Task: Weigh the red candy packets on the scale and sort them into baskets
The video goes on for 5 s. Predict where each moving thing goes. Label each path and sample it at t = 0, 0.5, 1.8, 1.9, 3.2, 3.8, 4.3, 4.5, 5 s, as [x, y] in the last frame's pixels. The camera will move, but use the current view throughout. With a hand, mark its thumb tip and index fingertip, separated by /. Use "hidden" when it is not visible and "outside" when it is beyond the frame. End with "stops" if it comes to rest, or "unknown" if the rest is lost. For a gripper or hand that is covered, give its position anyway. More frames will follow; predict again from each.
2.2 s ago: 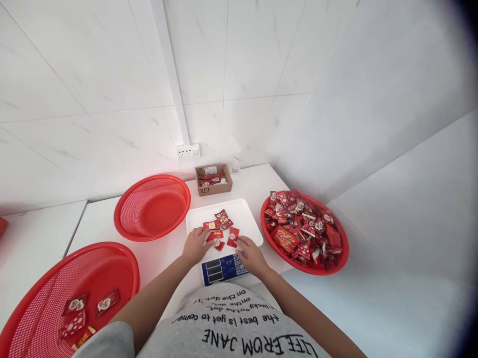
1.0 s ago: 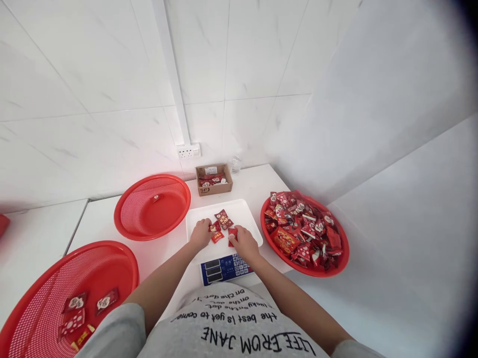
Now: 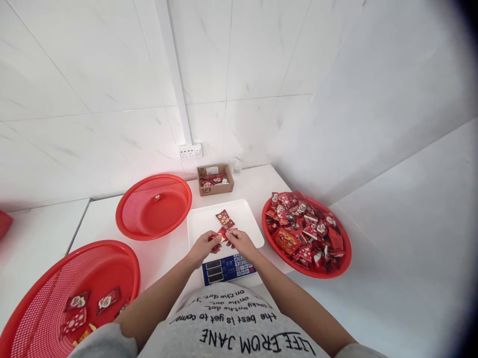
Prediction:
red and yellow candy packet: [222, 235] [172, 203] stops
dark red printed candy packet: [225, 219] [225, 219] [220, 225] [217, 226] [173, 217] stops
flat red candy packet with round logo: [232, 242] [234, 236] [237, 238] [237, 238] [229, 247] [166, 208] [148, 211] stops
large orange-red snack packet: [288, 241] [288, 241] [288, 241] [288, 241] [288, 241] [286, 239] [261, 234] [246, 241] [238, 242]
left hand: [222, 234]/[219, 238] [216, 230]/[212, 227] [218, 231]/[219, 225] [216, 232]/[215, 226] [221, 241]/[220, 245] [175, 213]/[179, 211] [238, 241]/[239, 236] [239, 236]/[238, 239] [230, 234]/[229, 239]
right hand: [226, 233]/[225, 240] [234, 242]/[231, 234] [238, 243]/[233, 236] [238, 243]/[233, 236] [231, 249]/[231, 241] [293, 242]/[293, 233] [271, 233]/[269, 231] [247, 241]/[242, 238] [240, 244]/[233, 241]

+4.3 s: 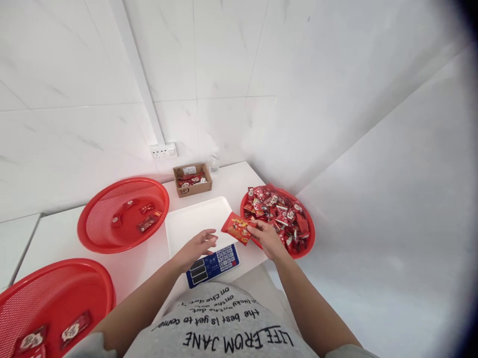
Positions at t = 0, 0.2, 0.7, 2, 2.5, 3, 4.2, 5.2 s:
large orange-red snack packet: [238, 228] [224, 236] [217, 238] [182, 227] [183, 226] [187, 224] stops
red candy packet with white lettering: hidden hidden hidden hidden [279, 231] [218, 239] [211, 231] [211, 231]
left hand: [216, 237]/[218, 233] [217, 233]/[217, 235] [208, 232]/[208, 237] [180, 232]/[176, 225] [182, 230]/[173, 221] [220, 238]/[223, 240] [213, 238]/[209, 221] [200, 245]/[196, 230]
right hand: [247, 226]/[246, 224] [225, 236]/[221, 234] [218, 240]/[213, 239] [272, 235]/[276, 240] [273, 228]/[276, 234] [223, 235]/[223, 242] [232, 247]/[229, 242] [276, 236]/[280, 229]

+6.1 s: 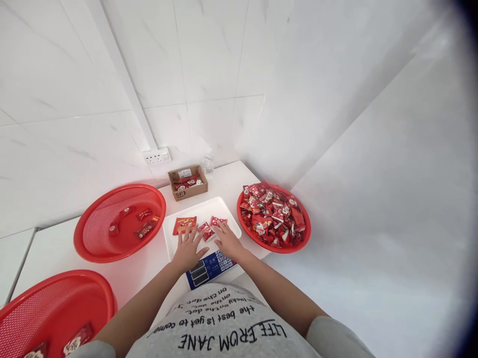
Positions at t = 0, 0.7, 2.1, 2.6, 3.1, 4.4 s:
red candy packet with white lettering: [205, 231] [205, 231] [205, 231] [205, 231] [205, 231] [190, 245]
red polka-dot candy packet: [218, 222] [213, 223] [206, 237] [206, 237] [206, 237] [206, 243]
left hand: [207, 247]/[204, 229] [215, 242]/[214, 225] [198, 252]/[206, 239] [197, 254]/[206, 240] [199, 249]/[198, 227] [197, 247]/[194, 242]
right hand: [216, 240]/[212, 226] [218, 238]/[215, 226] [253, 218]/[250, 220] [219, 219]/[217, 220] [213, 239]/[207, 229] [212, 245]/[209, 243]

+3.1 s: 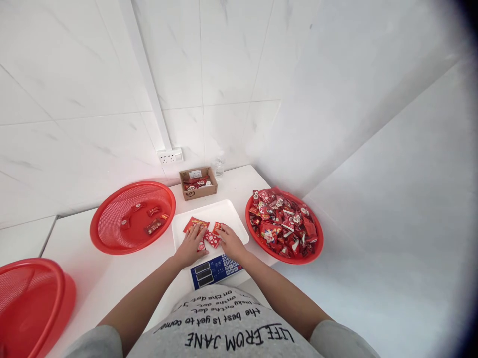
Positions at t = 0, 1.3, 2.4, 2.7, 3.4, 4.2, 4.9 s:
large orange-red snack packet: [196, 226] [200, 224] [200, 224] [200, 224] [200, 224] [205, 221] [215, 222]
red candy packet with white lettering: [202, 245] [198, 244] [193, 239] stops
red polka-dot candy packet: [212, 239] [213, 245] [214, 257] [200, 253] [187, 251] [192, 257] [207, 250]
small orange-red candy packet: [217, 228] [217, 228] [217, 228] [217, 228] [217, 229] [219, 236] [221, 243]
small dark red candy packet: hidden [224, 227] [224, 227] [223, 227] hidden hidden [226, 242]
left hand: [206, 250]/[206, 227] [205, 247]/[202, 243] [217, 256]/[213, 265] [203, 246]/[203, 256] [191, 244]/[191, 257] [196, 252]/[195, 263] [209, 247]/[207, 250]
right hand: [221, 241]/[215, 230] [220, 247]/[216, 245] [211, 255]/[213, 265] [224, 231]/[222, 227] [221, 235]/[217, 226] [210, 236]/[204, 225] [225, 244]/[220, 237]

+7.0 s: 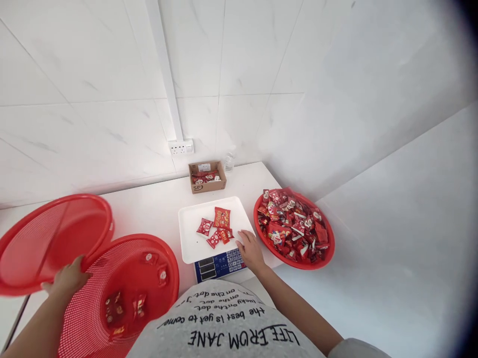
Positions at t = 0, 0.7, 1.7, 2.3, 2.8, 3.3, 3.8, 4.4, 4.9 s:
red candy packet with white lettering: [205, 227] [205, 227] [205, 227] [183, 217] [143, 232] stops
red polka-dot candy packet: [214, 240] [214, 240] [214, 240] [214, 240] [216, 239] [179, 220] [136, 218] stops
small orange-red candy packet: [223, 236] [223, 236] [223, 236] [223, 236] [223, 236] [223, 236] [225, 239] [159, 211] [148, 217]
right hand: [238, 241]/[237, 232] [238, 241]/[237, 232] [225, 241]/[226, 230] [228, 242]/[226, 233] [228, 242]/[226, 233] [229, 242]/[226, 233] [233, 242]/[226, 234] [233, 242]/[227, 234] [229, 236]/[226, 236]

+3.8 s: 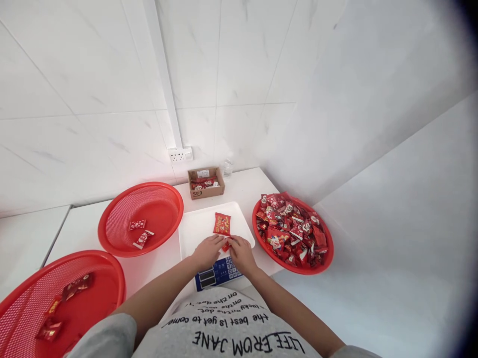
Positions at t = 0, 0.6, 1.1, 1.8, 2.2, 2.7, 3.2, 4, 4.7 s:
large orange-red snack packet: [222, 224] [222, 224] [222, 224] [218, 227] [222, 236] [214, 246] [163, 224] [147, 219] [147, 219]
small orange-red candy packet: [225, 245] [159, 218] [148, 224] [148, 224] [148, 224] [148, 224] hidden hidden hidden
small dark red candy packet: [229, 243] [229, 243] [228, 243] [127, 223] stops
left hand: [217, 251]/[227, 242] [168, 218]/[163, 212] [231, 248]/[232, 239] [195, 231]/[195, 234] [217, 233]/[216, 241] [214, 239]/[214, 246] [162, 226]/[164, 225] [156, 229]/[161, 230] [203, 236]/[204, 240]
right hand: [233, 248]/[226, 240] [232, 248]/[226, 240] [229, 242]/[225, 241] [224, 238]/[216, 232] [226, 247]/[221, 248] [223, 258]/[217, 258] [253, 259]/[247, 258] [272, 257]/[270, 250] [276, 227]/[279, 216]

